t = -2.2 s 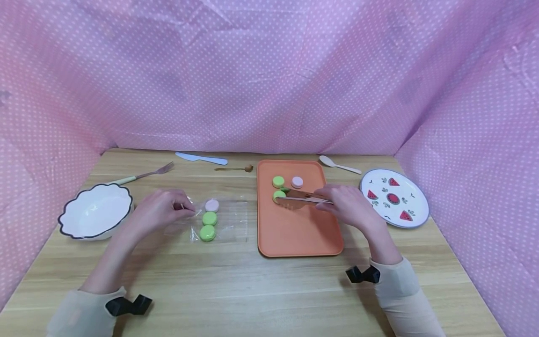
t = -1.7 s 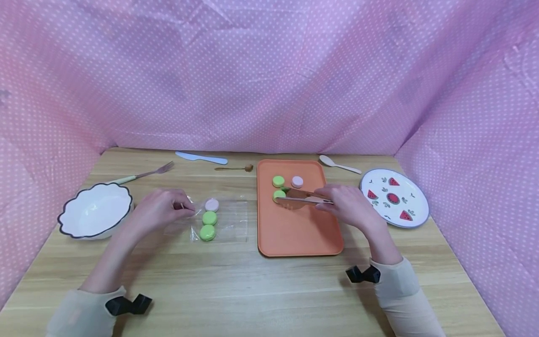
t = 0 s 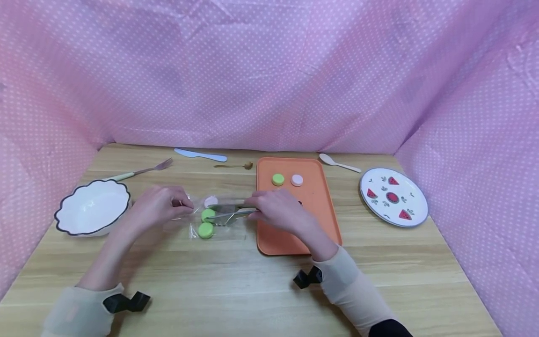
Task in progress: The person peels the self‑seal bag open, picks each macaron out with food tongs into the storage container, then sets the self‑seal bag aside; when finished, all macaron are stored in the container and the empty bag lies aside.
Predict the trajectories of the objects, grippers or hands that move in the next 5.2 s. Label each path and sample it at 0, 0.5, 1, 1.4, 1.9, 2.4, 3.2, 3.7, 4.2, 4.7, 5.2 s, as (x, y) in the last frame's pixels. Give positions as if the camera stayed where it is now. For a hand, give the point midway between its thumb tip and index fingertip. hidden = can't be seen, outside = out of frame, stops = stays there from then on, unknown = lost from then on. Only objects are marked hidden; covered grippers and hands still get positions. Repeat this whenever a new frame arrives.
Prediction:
metal food tongs: (239, 210) (243, 208) (245, 208) (249, 208) (312, 193) (327, 196) stops
green macaron: (208, 215) (215, 216) (217, 216) (222, 214) (282, 190) (298, 194) stops
right hand: (247, 217) (252, 218) (254, 218) (258, 216) (317, 201) (335, 203) stops

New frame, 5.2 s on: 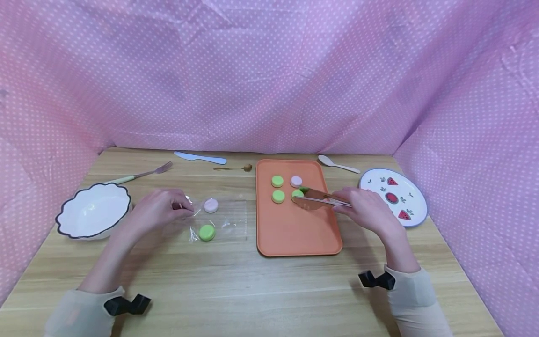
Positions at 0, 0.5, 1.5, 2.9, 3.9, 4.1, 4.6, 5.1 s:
metal food tongs: (325, 198) (300, 197) (242, 204) (246, 206) (292, 197) (311, 200) (308, 211) (308, 213)
pink macaron: (211, 205) (211, 205) (211, 205) (217, 209) (262, 197) (282, 197) (280, 211) (280, 213)
right hand: (332, 205) (306, 206) (252, 214) (253, 215) (297, 206) (319, 208) (318, 217) (318, 220)

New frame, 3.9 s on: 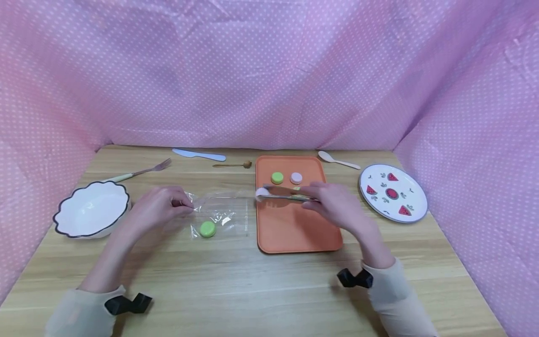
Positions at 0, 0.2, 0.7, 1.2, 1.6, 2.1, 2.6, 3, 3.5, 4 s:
metal food tongs: (292, 195) (312, 197) (309, 209) (309, 211) (309, 212) (309, 212) (309, 212) (309, 212) (309, 210) (284, 203)
pink macaron: (262, 195) (282, 194) (280, 209) stops
right hand: (297, 204) (319, 205) (319, 215) stops

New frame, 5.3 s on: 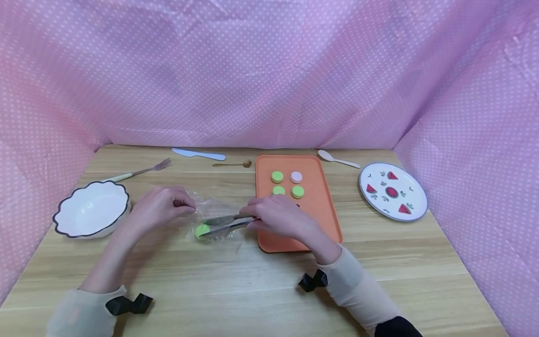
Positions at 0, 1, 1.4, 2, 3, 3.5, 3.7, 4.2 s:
metal food tongs: (233, 223) (241, 211) (249, 209) (326, 193) (330, 209) stops
green macaron: (202, 231) (216, 218) (221, 212) (297, 190) (300, 209) stops
right hand: (247, 227) (255, 219) (258, 214) (335, 203) (339, 215) stops

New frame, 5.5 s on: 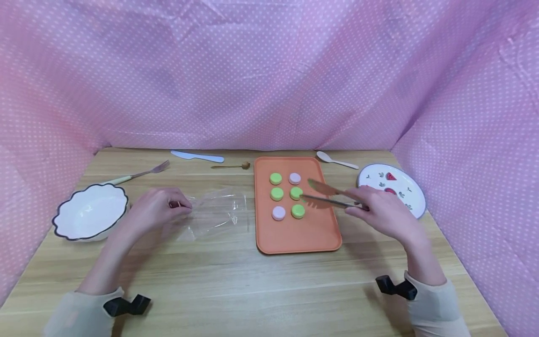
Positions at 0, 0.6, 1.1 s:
metal food tongs: (336, 198) (354, 186) (351, 192)
right hand: (345, 204) (359, 194) (352, 199)

